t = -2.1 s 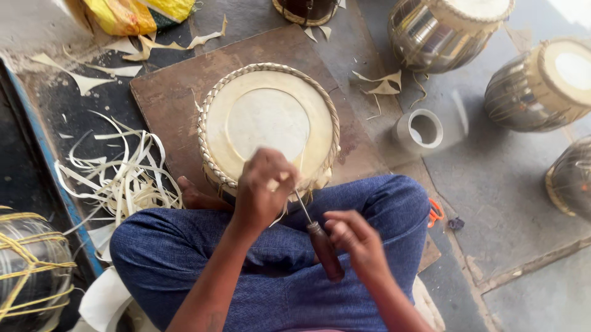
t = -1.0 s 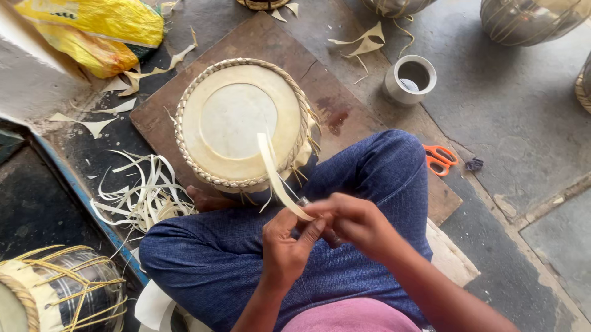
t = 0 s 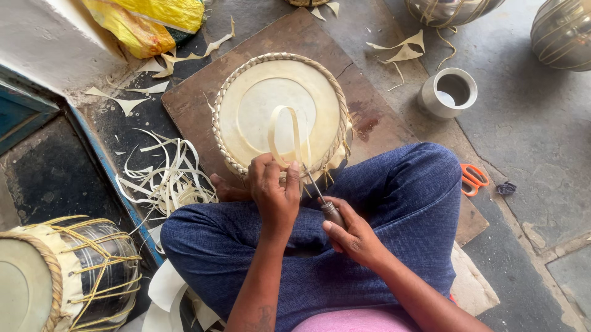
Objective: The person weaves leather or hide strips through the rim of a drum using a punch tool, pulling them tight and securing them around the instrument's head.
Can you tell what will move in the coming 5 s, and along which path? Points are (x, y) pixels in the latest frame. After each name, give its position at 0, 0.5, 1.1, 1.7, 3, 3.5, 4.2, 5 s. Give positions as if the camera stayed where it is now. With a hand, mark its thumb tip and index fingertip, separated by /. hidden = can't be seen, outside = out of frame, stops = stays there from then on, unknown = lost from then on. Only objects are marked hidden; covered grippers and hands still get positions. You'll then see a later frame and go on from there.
metal tabla drum with cream head and braided rim: (282, 120) (281, 122) (281, 120) (282, 114) (288, 118) (285, 113) (286, 117) (297, 118)
awl with dark wooden handle: (331, 211) (330, 211) (330, 210) (359, 221) (329, 214) (330, 215) (330, 216) (313, 127)
long cream hide strip: (282, 124) (280, 126) (283, 123) (298, 131) (339, 217) (328, 193) (337, 207) (338, 202)
left hand: (297, 163)/(289, 166) (295, 163)/(287, 167) (298, 162)/(289, 168) (306, 166)/(297, 166) (291, 179)/(292, 162) (299, 183)/(296, 173) (297, 182)/(294, 162) (307, 181)/(303, 175)
right hand: (324, 223)/(321, 199) (323, 222)/(320, 200) (323, 220)/(318, 199) (363, 241)/(353, 219) (365, 199)/(361, 212) (324, 190)/(325, 208) (340, 225)/(339, 210) (326, 109)/(344, 88)

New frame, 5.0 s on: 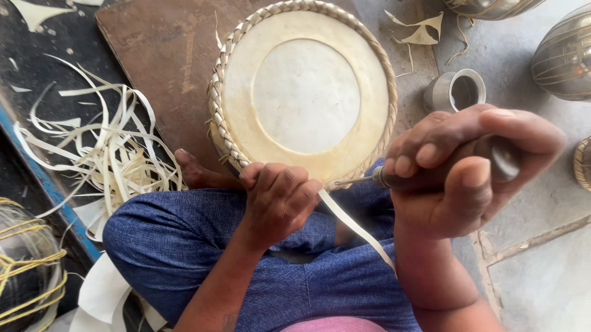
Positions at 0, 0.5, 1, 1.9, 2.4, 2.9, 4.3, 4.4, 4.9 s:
metal tabla drum with cream head and braided rim: (303, 98) (300, 96) (299, 98) (297, 99) (299, 91) (306, 109) (317, 125) (317, 122) (317, 118)
awl with dark wooden handle: (420, 173) (386, 137) (418, 210) (404, 224) (368, 227) (330, 231) (333, 245) stops
long cream hide strip: (358, 229) (365, 226) (366, 229) (363, 235) (351, 216) (362, 229) (370, 245) (357, 217) (373, 236)
left hand: (316, 191)/(319, 188) (317, 188)/(322, 183) (319, 193)/(325, 185) (319, 189)/(321, 186) (316, 187)/(319, 181) (312, 199)/(319, 185) (344, 185)/(330, 188) (339, 181)/(324, 186) (330, 172)/(314, 179)
right hand: (484, 170)/(488, 129) (356, 148)/(392, 123) (448, 247)/(415, 207) (413, 251)/(387, 209) (372, 246)/(374, 209) (334, 242)/(327, 208) (343, 194)/(341, 192) (355, 190)/(347, 192) (323, 235)/(311, 222)

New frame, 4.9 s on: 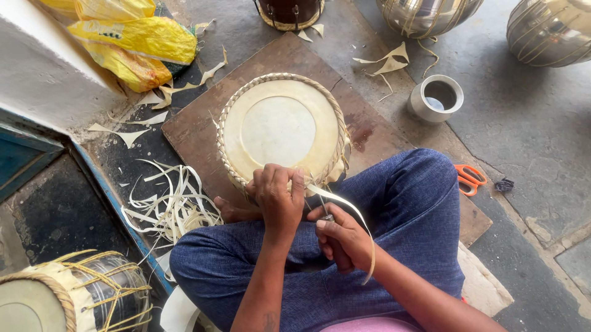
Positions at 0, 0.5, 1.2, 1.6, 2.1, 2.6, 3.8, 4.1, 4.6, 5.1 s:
metal tabla drum with cream head and braided rim: (282, 136) (280, 134) (278, 134) (281, 135) (281, 132) (279, 126) (284, 132) (279, 128) (271, 138) (266, 125)
awl with dark wooden handle: (333, 231) (330, 231) (329, 230) (334, 223) (329, 222) (324, 220) (324, 220) (324, 220) (326, 231) (317, 140)
long cream hide strip: (356, 212) (354, 210) (356, 212) (357, 220) (336, 219) (343, 209) (332, 227) (334, 222) (297, 180) (234, 62)
left hand: (303, 170)/(296, 180) (299, 168)/(293, 175) (308, 169)/(302, 177) (310, 179)/(305, 183) (305, 178)/(299, 180) (304, 176)/(299, 176) (294, 191)/(299, 184) (295, 183)/(293, 180) (271, 146)/(261, 144) (263, 92)/(254, 103)
right hand: (319, 223)/(311, 217) (320, 222)/(311, 219) (319, 220)/(310, 219) (336, 229)/(329, 223) (331, 225)/(328, 213) (312, 190)/(310, 178) (325, 200)/(329, 209) (335, 204)/(338, 208) (336, 242)/(333, 223) (330, 160)/(323, 132)

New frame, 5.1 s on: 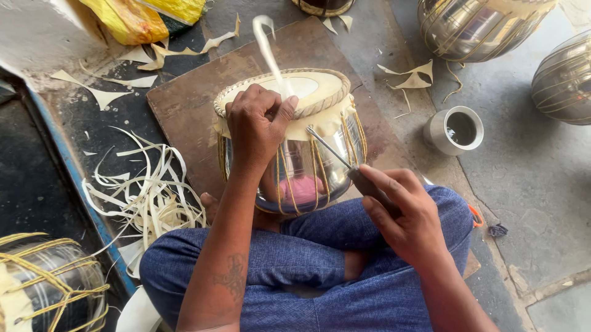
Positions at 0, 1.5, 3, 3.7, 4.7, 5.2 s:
metal tabla drum with cream head and braided rim: (290, 138) (288, 132) (299, 168) (316, 164) (307, 165) (309, 165)
awl with dark wooden handle: (362, 181) (338, 176) (352, 250) stops
long cream hide strip: (268, 55) (256, 43) (374, 256) (320, 172) (302, 176) (299, 176)
left hand: (296, 100)/(280, 109) (295, 121)/(288, 132) (310, 201)/(302, 199) (350, 212)/(342, 205) (331, 204)/(328, 202) (328, 203)/(325, 198)
right hand: (366, 201)/(365, 167) (334, 192)/(339, 160) (457, 321)/(437, 311) (351, 207)/(345, 199) (360, 217)/(364, 205) (346, 238)/(348, 226)

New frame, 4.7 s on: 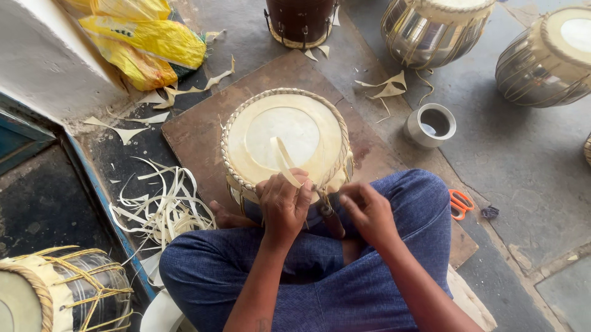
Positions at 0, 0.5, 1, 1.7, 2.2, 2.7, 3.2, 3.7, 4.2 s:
metal tabla drum with cream head and braided rim: (286, 152) (289, 153) (288, 152) (307, 149) (311, 149) (308, 147) (308, 149) (292, 147) (281, 152)
awl with dark wooden handle: (330, 218) (330, 217) (330, 227) (366, 213) (362, 234) (356, 259) stops
long cream hide strip: (284, 161) (281, 163) (290, 159) (333, 126) (324, 140) (320, 158) (328, 174) (316, 169) (312, 171)
left hand: (309, 181)/(307, 181) (307, 182)/(305, 178) (317, 176)/(312, 175) (338, 157)/(338, 158) (332, 172)/(334, 162) (330, 176)/(330, 171) (330, 178)/(330, 172) (307, 154)/(300, 151) (289, 160)/(283, 153)
right hand: (341, 198)/(344, 188) (332, 219)/(334, 210) (320, 235)/(326, 211) (354, 232)/(351, 217) (325, 245)/(323, 242) (333, 192)/(340, 192) (330, 192)/(337, 194) (319, 183)/(319, 187) (335, 182)/(336, 183)

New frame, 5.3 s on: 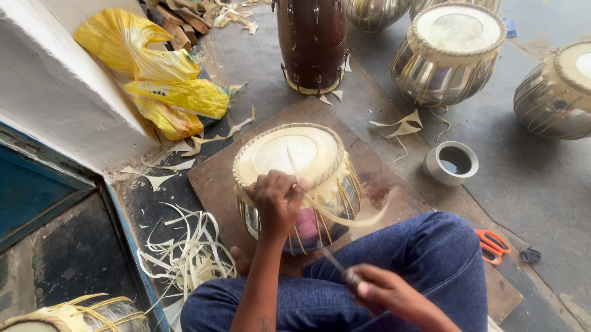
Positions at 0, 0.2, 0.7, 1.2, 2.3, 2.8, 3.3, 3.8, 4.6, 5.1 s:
metal tabla drum with cream head and braided rim: (295, 184) (295, 185) (297, 179) (297, 176) (303, 208) (302, 209) (296, 208) (292, 208) (289, 206) (290, 203)
awl with dark wooden handle: (352, 278) (363, 240) (357, 226) (356, 221) hidden hidden (346, 276) stops
long cream hide strip: (356, 221) (358, 224) (337, 220) (337, 220) (340, 255) (329, 252) (330, 249) (324, 247) (319, 248) (319, 242)
left hand: (305, 184)/(298, 187) (306, 181)/(302, 180) (322, 192)/(303, 183) (328, 200)/(301, 189) (328, 251)/(334, 243) (323, 247)/(322, 245) (326, 253)/(324, 247) (323, 249)/(319, 248) (317, 242)/(313, 244) (326, 245)/(313, 236)
right hand: (360, 291)/(348, 279) (370, 257)/(363, 233) (362, 241)/(359, 214) (365, 231)/(356, 211) (347, 260)/(343, 263) (334, 254)/(336, 251) (334, 254)/(331, 247) (329, 248)/(330, 241) (329, 239)/(326, 229) (341, 239)/(345, 232)

